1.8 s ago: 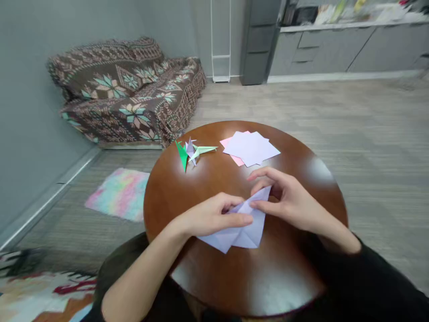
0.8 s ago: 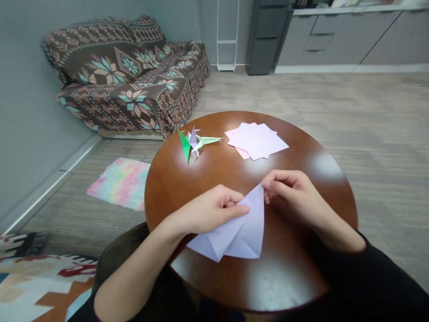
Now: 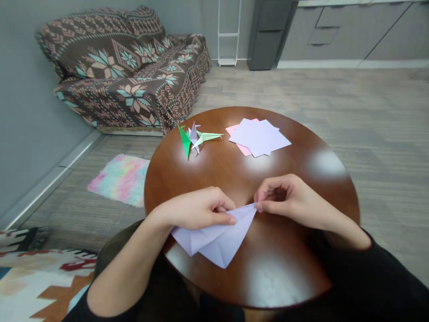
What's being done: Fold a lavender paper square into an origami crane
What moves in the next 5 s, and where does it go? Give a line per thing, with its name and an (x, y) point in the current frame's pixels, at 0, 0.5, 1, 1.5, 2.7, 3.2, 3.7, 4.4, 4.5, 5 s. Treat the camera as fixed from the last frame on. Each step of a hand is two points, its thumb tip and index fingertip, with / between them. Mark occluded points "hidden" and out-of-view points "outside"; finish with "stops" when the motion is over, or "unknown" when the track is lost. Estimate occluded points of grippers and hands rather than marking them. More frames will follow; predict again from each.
partly folded lavender paper: (220, 235) (237, 226) (239, 231) (239, 226) (233, 228) (235, 230) (233, 231) (234, 230) stops
left hand: (241, 225)/(220, 227) (254, 212)/(240, 217) (256, 215)/(248, 220) (261, 204)/(244, 216) (251, 206)/(239, 220) (254, 209)/(242, 220) (252, 209)/(239, 222) (254, 209)/(240, 222) (254, 210)/(240, 222) (255, 206)/(241, 218)
right hand: (252, 212)/(262, 210) (251, 195)/(252, 201) (252, 194)/(259, 201) (254, 193)/(260, 201) (255, 192)/(256, 194) (255, 194)/(261, 199) (256, 187)/(260, 193) (256, 191)/(259, 195) (256, 191)/(260, 196) (256, 186)/(255, 192)

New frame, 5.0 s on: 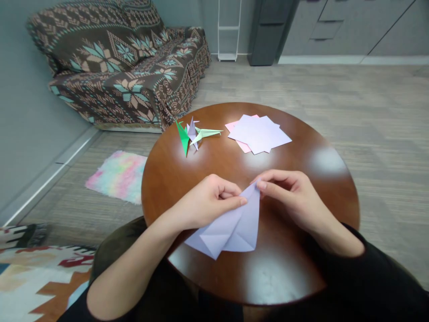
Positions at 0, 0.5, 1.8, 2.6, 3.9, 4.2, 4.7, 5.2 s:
partly folded lavender paper: (233, 225) (234, 226) (236, 225) (242, 223) (246, 234) (247, 223) (253, 220) (255, 222)
left hand: (254, 204)/(240, 216) (255, 208)/(244, 218) (253, 202)/(239, 215) (254, 205)/(247, 214) (256, 177)/(249, 190) (260, 206)/(248, 207) (258, 200)/(249, 205) (261, 205)/(249, 206)
right hand: (255, 184)/(254, 190) (252, 194)/(261, 200) (258, 180)/(257, 186) (253, 187)/(256, 194) (243, 201)/(250, 207) (254, 186)/(263, 194) (255, 182)/(260, 192) (254, 183)/(262, 194)

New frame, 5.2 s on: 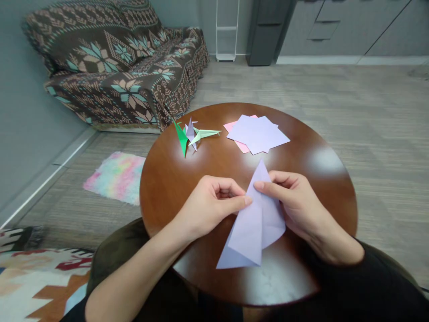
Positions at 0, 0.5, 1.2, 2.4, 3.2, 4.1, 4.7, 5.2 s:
partly folded lavender paper: (254, 223) (254, 223) (249, 240) (247, 237) (250, 239) (257, 244) (259, 241) (248, 213)
left hand: (259, 205)/(247, 207) (259, 205)/(247, 209) (260, 193)/(241, 194) (255, 188)/(241, 190) (251, 187)/(243, 191) (247, 182)/(239, 189) (257, 191)/(244, 197) (253, 188)/(240, 197)
right hand: (253, 184)/(261, 195) (252, 185)/(264, 198) (239, 208)/(256, 216) (237, 207)/(254, 213) (237, 208)/(253, 212) (241, 201)/(258, 209) (244, 202)/(259, 206) (246, 202)/(250, 202)

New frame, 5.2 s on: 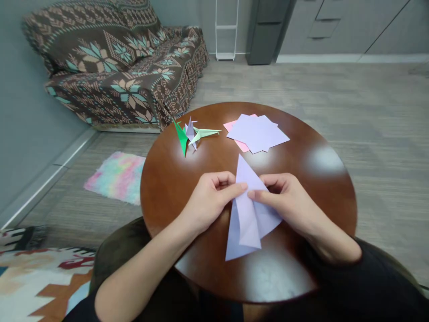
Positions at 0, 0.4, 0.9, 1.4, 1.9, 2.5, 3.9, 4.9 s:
partly folded lavender paper: (247, 211) (238, 233) (237, 234) (243, 216) (244, 206) (242, 214) (244, 206) (242, 176)
left hand: (252, 187)/(240, 196) (255, 208)/(237, 211) (253, 211)/(240, 212) (252, 195)/(237, 198) (256, 192)/(246, 187) (247, 185)/(238, 186) (242, 173)/(230, 183) (245, 183)/(242, 152)
right hand: (246, 200)/(249, 200) (248, 221)/(247, 222) (248, 219)/(249, 222) (247, 209)/(240, 204) (243, 194)/(247, 198) (243, 204)/(249, 207) (245, 193)/(248, 197) (248, 193)/(246, 191)

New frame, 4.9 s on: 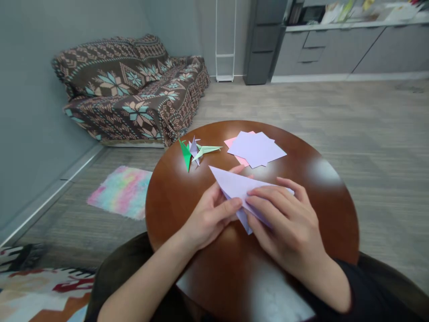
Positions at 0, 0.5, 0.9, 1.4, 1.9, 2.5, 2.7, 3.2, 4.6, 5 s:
partly folded lavender paper: (243, 191) (244, 198) (241, 201) (244, 210) (245, 215) (252, 218) (253, 216) (260, 214) (240, 261) (234, 260)
left hand: (246, 199)/(243, 169) (244, 196)/(244, 178) (241, 188)/(240, 186) (244, 195)/(238, 191) (239, 187)/(239, 192) (229, 181)/(232, 186) (223, 176)/(230, 182) (244, 196)/(244, 196) (256, 201)/(248, 208) (259, 212)/(255, 224)
right hand: (249, 208)/(247, 206) (254, 199)/(250, 203) (250, 201)/(255, 206) (249, 204)/(252, 219) (249, 205)/(249, 218) (256, 206)/(257, 220) (259, 207)/(261, 222) (262, 209)/(262, 220) (252, 210)/(256, 229) (251, 203)/(257, 208)

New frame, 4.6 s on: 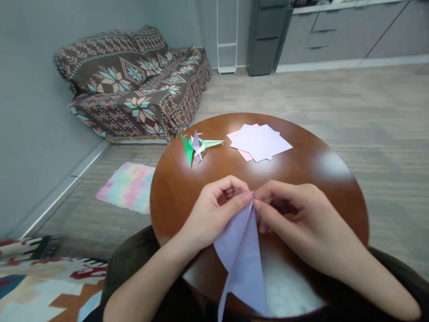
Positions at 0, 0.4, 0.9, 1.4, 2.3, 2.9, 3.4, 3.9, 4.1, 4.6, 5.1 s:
partly folded lavender paper: (243, 255) (237, 253) (235, 259) (230, 262) (228, 264) (231, 264) (241, 255) (237, 259) (240, 258) (238, 257) (238, 252)
left hand: (260, 194)/(251, 202) (263, 206)/(258, 218) (254, 194)/(261, 229) (251, 196)/(255, 236) (255, 203)/(264, 232) (256, 201)/(263, 235) (258, 198)/(276, 212) (258, 201)/(263, 223) (257, 200)/(261, 219) (255, 198)/(262, 227) (258, 196)/(266, 213)
right hand: (255, 204)/(259, 223) (254, 197)/(260, 203) (254, 196)/(259, 205) (250, 197)/(256, 207) (258, 200)/(260, 211) (247, 201)/(257, 206) (256, 191)/(260, 197) (254, 186)/(260, 203) (245, 202)/(254, 201) (250, 193)/(259, 203) (247, 195)/(257, 203)

